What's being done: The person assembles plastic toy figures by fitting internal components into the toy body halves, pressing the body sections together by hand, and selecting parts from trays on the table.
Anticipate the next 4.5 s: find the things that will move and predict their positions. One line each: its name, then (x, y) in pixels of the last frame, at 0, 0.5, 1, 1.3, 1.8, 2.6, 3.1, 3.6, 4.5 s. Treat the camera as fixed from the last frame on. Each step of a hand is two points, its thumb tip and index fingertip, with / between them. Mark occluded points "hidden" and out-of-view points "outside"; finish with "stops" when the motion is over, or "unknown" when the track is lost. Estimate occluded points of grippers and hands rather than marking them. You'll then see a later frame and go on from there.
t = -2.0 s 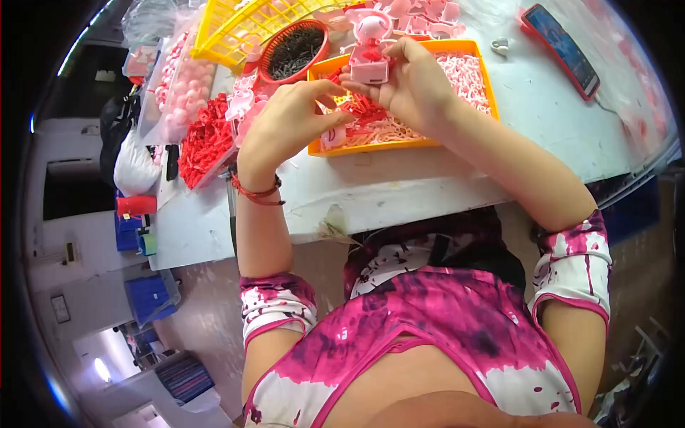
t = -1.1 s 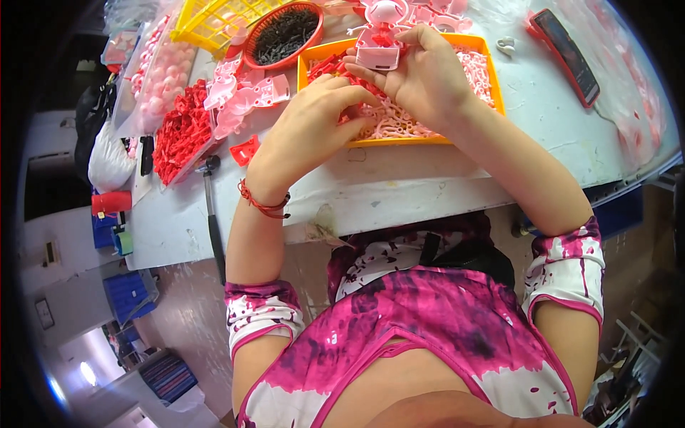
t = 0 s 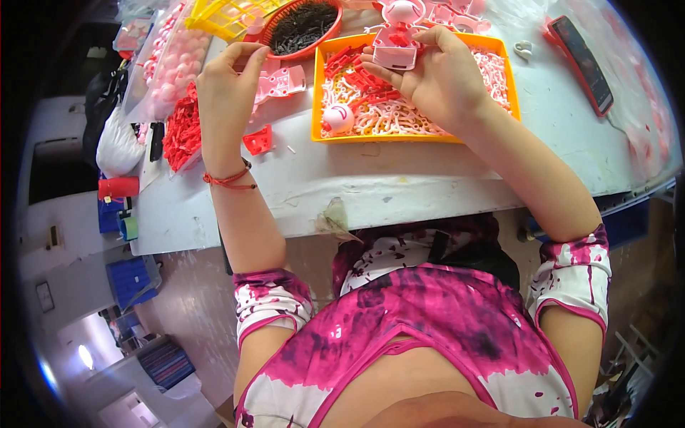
pink and red toy pig half with internal mechanism: (397, 35) (393, 34) (394, 34) (393, 34) (394, 34) (394, 36) (392, 40) (388, 41) (368, 95)
left hand: (262, 50)/(260, 48) (293, 40)/(293, 32) (310, 32)/(298, 31) (311, 33)/(299, 33) (293, 25)/(290, 20) (374, 35)/(381, 18) (380, 41)/(386, 19) (378, 42)/(386, 12) (233, 139)/(226, 125)
right hand: (417, 32)/(392, 30) (410, 32)/(383, 32) (408, 35)/(387, 32) (408, 35)/(387, 33) (409, 32)/(384, 32) (411, 34)/(387, 26) (405, 41)/(375, 31) (405, 41)/(375, 39) (416, 87)/(351, 101)

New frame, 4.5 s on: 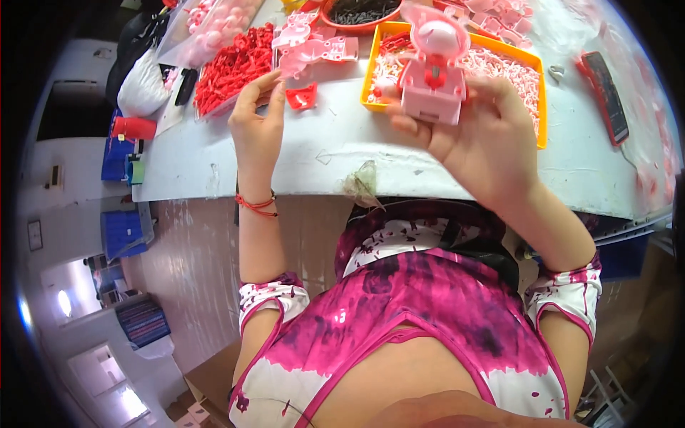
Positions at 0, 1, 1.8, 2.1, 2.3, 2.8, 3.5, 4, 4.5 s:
pink and red toy pig half with internal mechanism: (435, 68) (392, 138) (406, 144) (407, 144) (406, 144) (410, 143) (405, 140) stops
pink and red toy pig cover half: hidden (292, 20) (336, 136) (341, 138) (337, 137) (364, 137) (354, 122) stops
left hand: (281, 87)/(277, 73) (280, 45)/(277, 33) (333, 119)/(326, 95) (346, 165)/(332, 131) (343, 164)/(323, 135) (371, 179)/(340, 128) (362, 168)/(342, 122) stops
right hand: (475, 73)/(419, 70) (410, 147)/(380, 135) (420, 159)/(392, 133) (413, 168)/(392, 130) (410, 170)/(392, 128) (409, 170)/(398, 127) (389, 176)/(399, 135) (387, 177)/(394, 135) (388, 176)/(393, 135)

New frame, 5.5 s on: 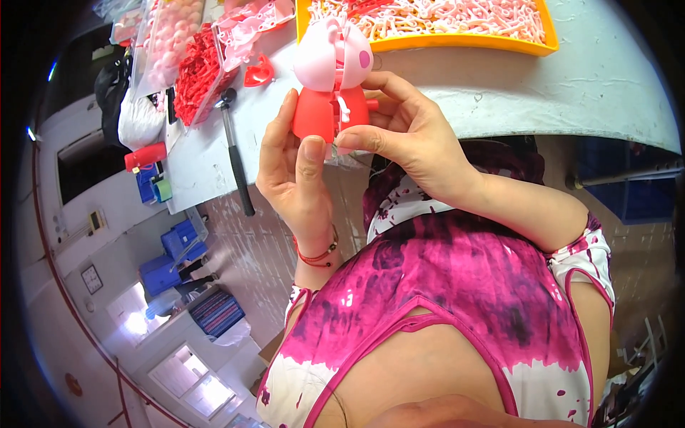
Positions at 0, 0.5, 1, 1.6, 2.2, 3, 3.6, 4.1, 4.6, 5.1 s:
pink and red toy pig half with internal mechanism: (354, 88) (348, 90) (349, 91) (360, 86) (379, 134) (429, 232) (420, 240) (415, 214) (430, 221) (420, 238)
pink and red toy pig cover half: (316, 89) (306, 91) (309, 92) (321, 88) (366, 120) (429, 214) (421, 224) (409, 198) (438, 201) (426, 218)
left hand: (306, 138)/(285, 98) (293, 143)/(286, 102) (296, 141)/(291, 99) (312, 143)/(298, 100) (368, 149)/(330, 108) (425, 248)/(418, 208) (424, 256)/(418, 217) (404, 238)/(398, 199) (413, 231)/(403, 188) (400, 243)/(400, 212)
right hand: (347, 135)/(342, 85) (337, 141)/(343, 91) (337, 147)/(350, 92) (349, 140)/(355, 93) (355, 172)/(356, 109) (444, 234)/(437, 204) (438, 242)/(430, 214) (438, 231)/(430, 182) (427, 218)/(420, 185) (418, 245)/(417, 204)

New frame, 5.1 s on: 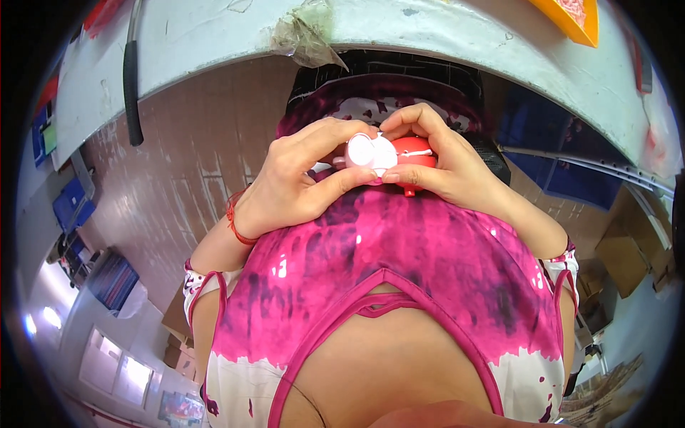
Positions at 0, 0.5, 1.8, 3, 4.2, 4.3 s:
pink and red toy pig half with internal mechanism: (394, 168) (377, 156) (390, 169) (395, 162) (397, 177) (399, 174)
pink and red toy pig cover half: (400, 144) (376, 137) (393, 149) (395, 142) (398, 159) (400, 155)
left hand: (366, 172)/(374, 131) (350, 164)/(356, 131) (376, 178)/(386, 140) (384, 174)/(383, 145) (383, 184)/(396, 145) (383, 183)/(394, 141)
right hand: (388, 177)/(387, 127) (400, 173)/(394, 123) (400, 168)/(402, 134) (412, 173)/(403, 128) (403, 188)/(401, 141) (403, 185)/(402, 138)

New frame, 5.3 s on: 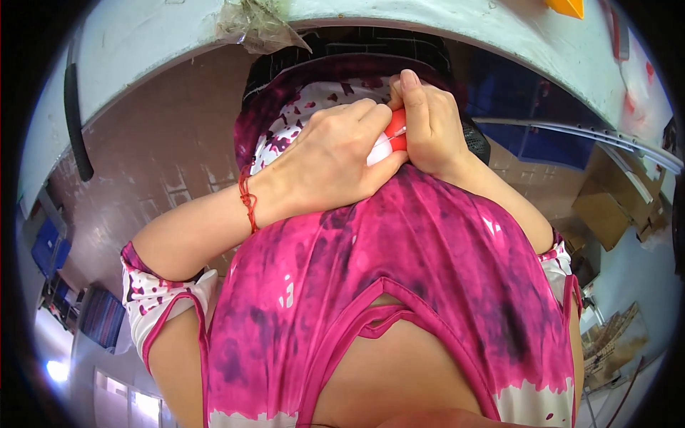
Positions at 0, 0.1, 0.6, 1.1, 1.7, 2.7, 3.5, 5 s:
pink and red toy pig half with internal mechanism: (393, 144) (393, 141) (387, 151) (396, 146) (371, 151) (347, 153) (352, 155) (309, 92)
pink and red toy pig cover half: (393, 125) (392, 122) (387, 132) (399, 129) (372, 127) (341, 135) (352, 136) (287, 51)
left hand: (396, 154)/(385, 127) (394, 155)/(382, 125) (393, 161)/(374, 135) (399, 159)/(386, 134) (337, 150)/(344, 111) (334, 170)/(336, 131) (340, 169)/(340, 141) (292, 95)/(293, 16)
right hand: (405, 75)/(392, 105) (413, 78)/(393, 101) (405, 88)/(394, 114) (415, 89)/(401, 112) (380, 108)/(373, 110) (364, 163)/(353, 113) (376, 163)/(361, 119) (355, 98)/outside

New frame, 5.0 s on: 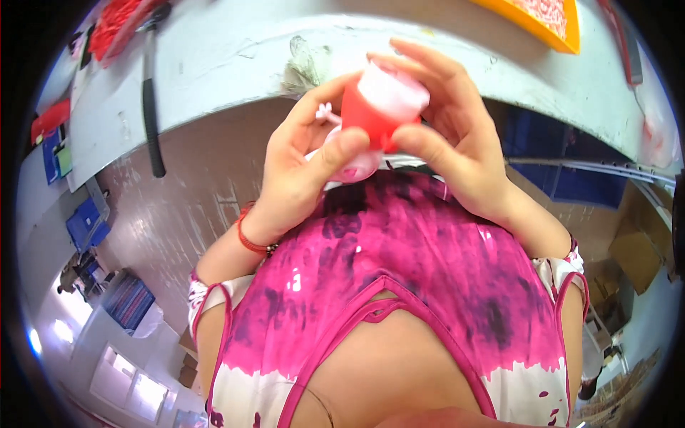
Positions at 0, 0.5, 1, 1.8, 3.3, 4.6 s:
pink and red toy pig half with internal mechanism: (367, 133) (266, 61) (261, 13) (207, 33) (178, 57) (180, 37)
small mallet with black handle: (149, 88) (149, 88) (149, 88) (142, 157) (158, 152) (158, 175)
left hand: (357, 134)/(356, 78) (220, 84)/(209, 18) (166, 103)/(122, 106) (177, 212)/(135, 195) (193, 197)/(153, 178) (197, 205)/(159, 200)
right hand: (393, 139)/(393, 57) (340, 72)/(306, 28) (281, 43)/outside (220, 51)/(226, 12) (209, 57)/(208, 40) (196, 49)/(207, 13)

